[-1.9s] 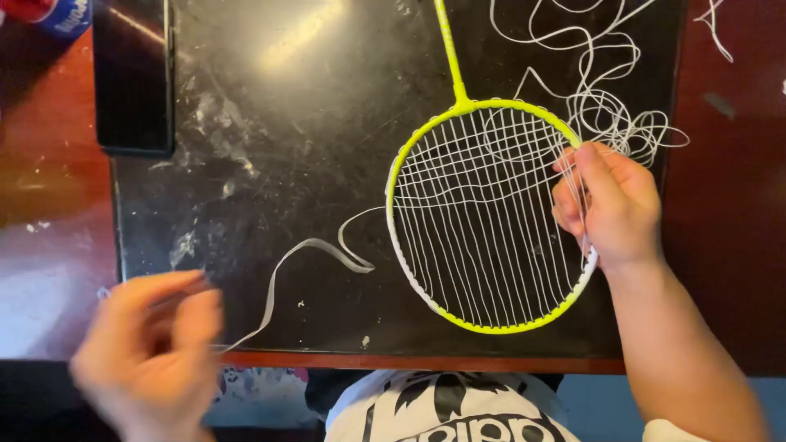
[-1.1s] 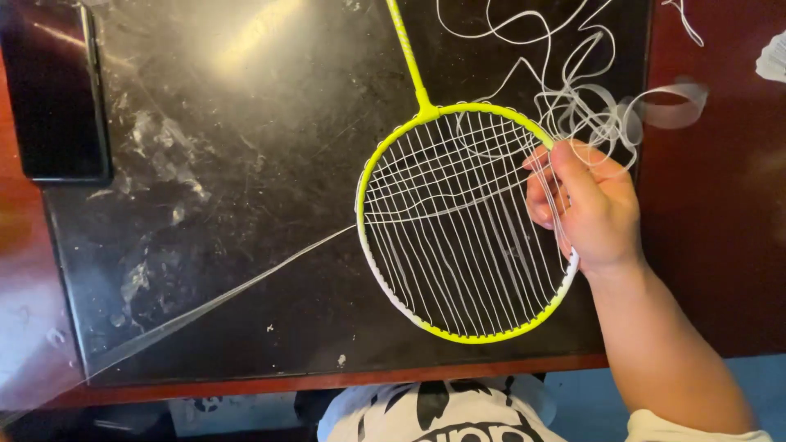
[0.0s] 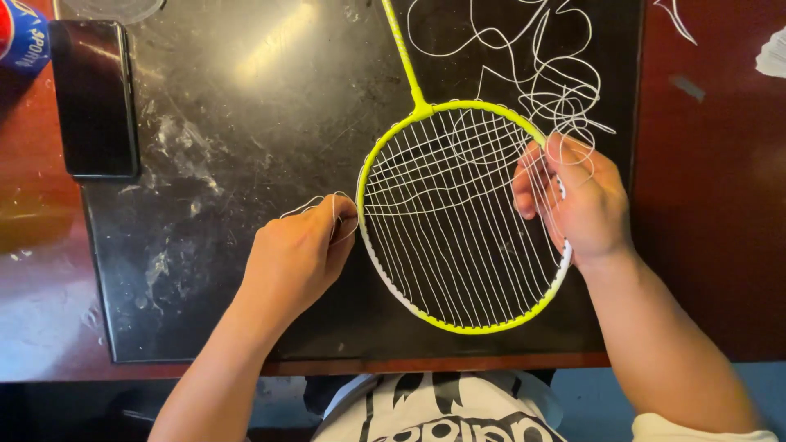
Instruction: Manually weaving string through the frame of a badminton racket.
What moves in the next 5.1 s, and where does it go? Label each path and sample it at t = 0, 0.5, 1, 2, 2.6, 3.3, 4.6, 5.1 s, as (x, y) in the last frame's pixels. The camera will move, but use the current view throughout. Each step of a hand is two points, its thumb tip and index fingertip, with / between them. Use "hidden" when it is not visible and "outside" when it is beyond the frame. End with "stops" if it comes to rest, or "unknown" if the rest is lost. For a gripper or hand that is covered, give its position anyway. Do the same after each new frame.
white racket string: (349, 214) (314, 225) (324, 233) (341, 248) (325, 212) (320, 250) (301, 207) (327, 228)
left hand: (354, 228)/(347, 213) (30, 416)/(23, 421) (329, 268)/(305, 286) outside (351, 226)/(343, 215) (89, 385)/(77, 391) (200, 289)/(199, 264) (309, 250)/(308, 240)
right hand: (560, 140)/(530, 162) (556, 141)/(530, 162) (544, 139)/(523, 158) (541, 137)/(526, 156) (540, 144)/(524, 161) (543, 141)/(526, 155) (551, 151)/(528, 171) (582, 141)/(531, 172)

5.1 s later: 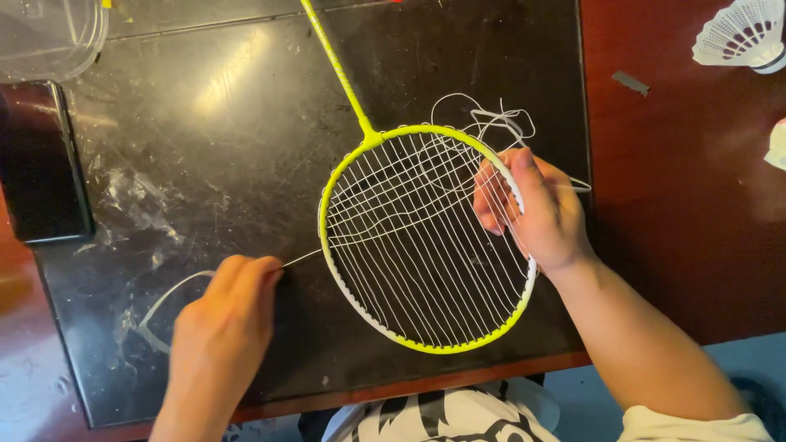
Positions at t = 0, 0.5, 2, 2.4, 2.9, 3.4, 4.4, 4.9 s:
yellow and white badminton racket: (425, 233) (422, 230) (415, 236) (416, 244) (423, 252) (428, 243) (400, 246) (400, 246)
white racket string: (295, 260) (269, 258) (282, 283) (308, 260) (310, 277) (271, 305) (283, 292) (308, 295)
left hand: (276, 287)/(274, 276) (88, 324)/(82, 312) unknown
right hand: (528, 150)/(486, 183) (515, 152)/(485, 183) (504, 166)/(480, 194) (501, 178)/(485, 197) (494, 180)/(487, 194) (495, 174)/(491, 187) (372, 338)/(360, 319) (534, 193)/(540, 178)

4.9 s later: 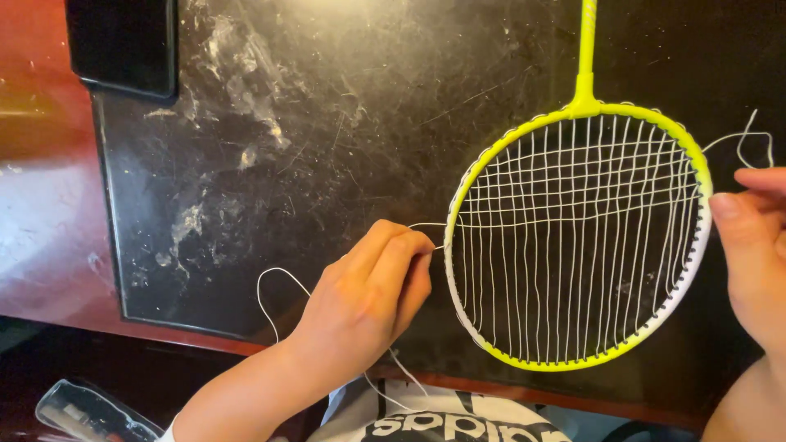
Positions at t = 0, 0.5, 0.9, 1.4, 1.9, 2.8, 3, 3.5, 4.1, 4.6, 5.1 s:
yellow and white badminton racket: (575, 231) (568, 227) (568, 226) (570, 225) (567, 225) (587, 220) (585, 222) (583, 224) (589, 222) stops
white racket string: (432, 246) (427, 240) (427, 238) (429, 237) (431, 232) (431, 238) (434, 236) (437, 239) (449, 241) (483, 247) (485, 246)
left hand: (424, 266)/(425, 245) (415, 259)/(413, 239) (413, 255)/(410, 236) (415, 256)/(412, 236) (423, 249)/(425, 226) (459, 256)/(440, 230) (461, 256)/(442, 229) (459, 257)/(437, 238) (466, 257)/(445, 232) (470, 251)/(461, 201) (477, 241)/(475, 206)
right hand: (710, 210)/(725, 195) (682, 189)/(701, 173) (678, 189)/(699, 174) (681, 190)/(697, 175) (680, 190)/(699, 174) (652, 222)/(681, 199) (499, 276)/(502, 246) (474, 260)/(483, 238) (486, 263)/(499, 252) (495, 263)/(507, 254) (493, 264)/(506, 252)

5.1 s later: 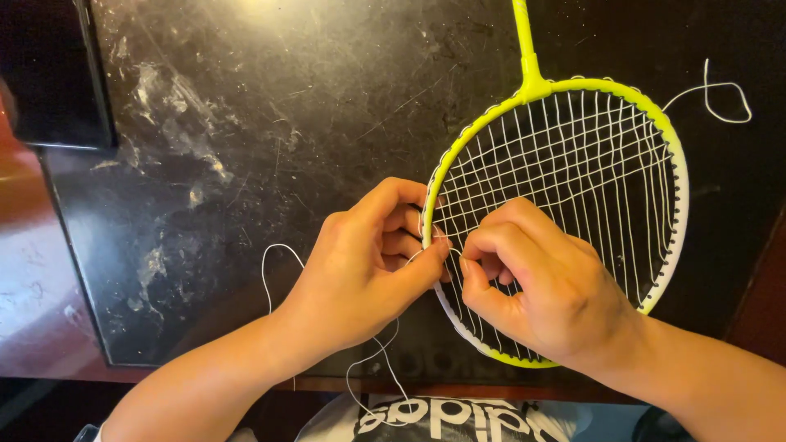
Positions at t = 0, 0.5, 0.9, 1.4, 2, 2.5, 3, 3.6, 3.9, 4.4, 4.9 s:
yellow and white badminton racket: (553, 217) (547, 218) (551, 221) (555, 223) (546, 221) (551, 222) (551, 222) (546, 226) (537, 227) stops
left hand: (446, 246)/(441, 210) (441, 244)/(439, 207) (441, 251)/(439, 207) (443, 255)/(436, 217) (440, 248)/(437, 208) (444, 251)/(441, 210) (456, 252)/(442, 208) (449, 250)/(438, 212) (452, 253)/(428, 219) stops
right hand: (468, 267)/(477, 253) (460, 281)/(476, 269) (460, 285)/(469, 270) (471, 282)/(477, 270) (469, 286)/(472, 270) (469, 280)/(471, 264) (473, 270)/(486, 263) (475, 266)/(480, 252) (477, 270)/(486, 257) (467, 287)/(479, 272) (477, 283)/(489, 279)

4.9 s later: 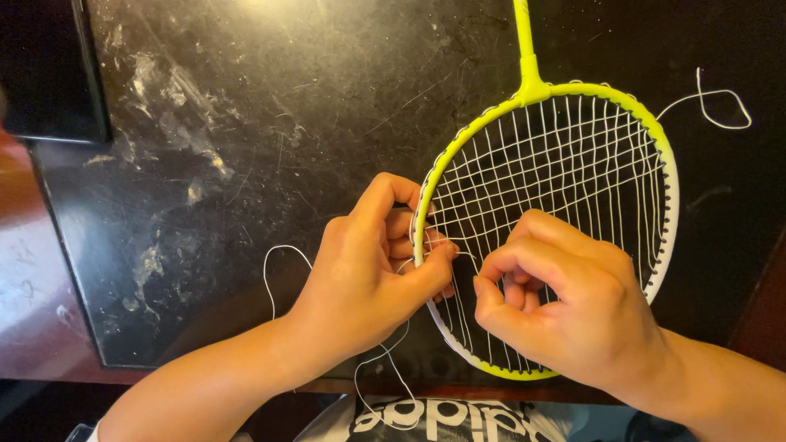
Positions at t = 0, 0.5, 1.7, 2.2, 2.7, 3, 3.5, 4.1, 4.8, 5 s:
yellow and white badminton racket: (544, 225) (538, 225) (527, 230) (524, 235) (520, 235) (520, 231) (529, 233) stops
white racket string: (468, 255) (461, 252) (470, 255) (466, 255) (459, 255) (460, 259) (468, 254) (480, 251) (493, 256) (487, 253)
left hand: (448, 250)/(432, 211) (450, 249)/(430, 213) (455, 257)/(422, 185) (451, 254)/(417, 184) (446, 255)/(416, 184) (440, 260)/(415, 181) (420, 255)/(415, 229) (444, 285)/(451, 229) (464, 282)/(480, 243) (467, 273)/(477, 245)
right hand: (481, 283)/(494, 279) (472, 271)/(479, 248) (477, 280)/(491, 263) (483, 292)/(479, 268) (472, 272)/(474, 250) (485, 276)/(493, 271) (491, 269)/(490, 267) (505, 262)/(503, 261) (502, 266)/(503, 264) (500, 275)/(499, 254)

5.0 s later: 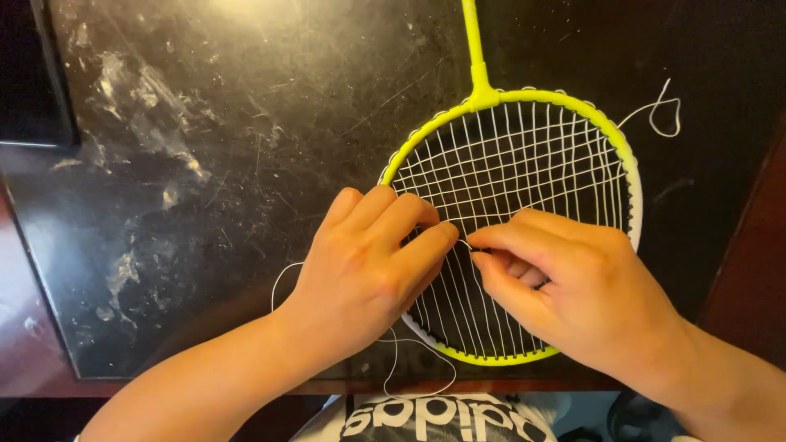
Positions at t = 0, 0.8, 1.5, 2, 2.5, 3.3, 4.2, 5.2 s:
yellow and white badminton racket: (507, 222) (502, 229) (507, 227) (506, 227) (508, 228) (517, 249) (503, 234) (501, 234)
white racket string: (464, 243) (465, 240) (463, 238) (460, 240) (476, 234) (483, 223) (480, 239) (484, 239)
left hand: (444, 263)/(453, 234) (450, 265)/(438, 255) (452, 257)/(435, 253) (450, 252)/(429, 254) (451, 257)/(433, 244) (477, 242)/(478, 226) (462, 267)/(459, 249) (468, 264)/(467, 241)
right hand: (477, 266)/(476, 244) (476, 258)/(489, 252) (475, 263)/(481, 252) (474, 249)/(473, 229) (505, 246)/(509, 232) (486, 266)/(497, 249) (491, 253)/(502, 243) (493, 253)/(502, 245)

